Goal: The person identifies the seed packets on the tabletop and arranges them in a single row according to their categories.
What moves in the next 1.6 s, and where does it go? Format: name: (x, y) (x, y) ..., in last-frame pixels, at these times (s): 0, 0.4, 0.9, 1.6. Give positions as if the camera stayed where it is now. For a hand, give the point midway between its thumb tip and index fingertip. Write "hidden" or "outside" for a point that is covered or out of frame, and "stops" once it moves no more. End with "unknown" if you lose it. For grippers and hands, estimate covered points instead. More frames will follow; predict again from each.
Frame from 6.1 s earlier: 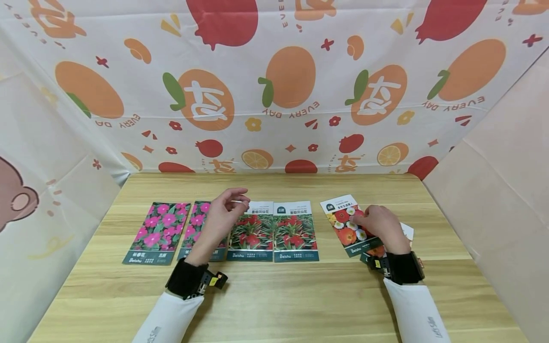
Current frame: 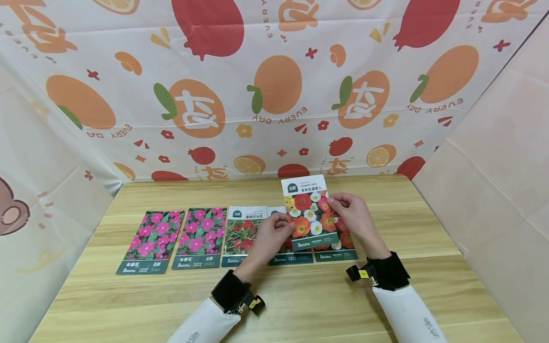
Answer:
orange and white poppy seed packet: (310, 212) (322, 210) (361, 218) (372, 227)
left hand: (291, 226) (286, 220) (256, 213) (240, 215)
right hand: (327, 201) (340, 199) (380, 207) (391, 218)

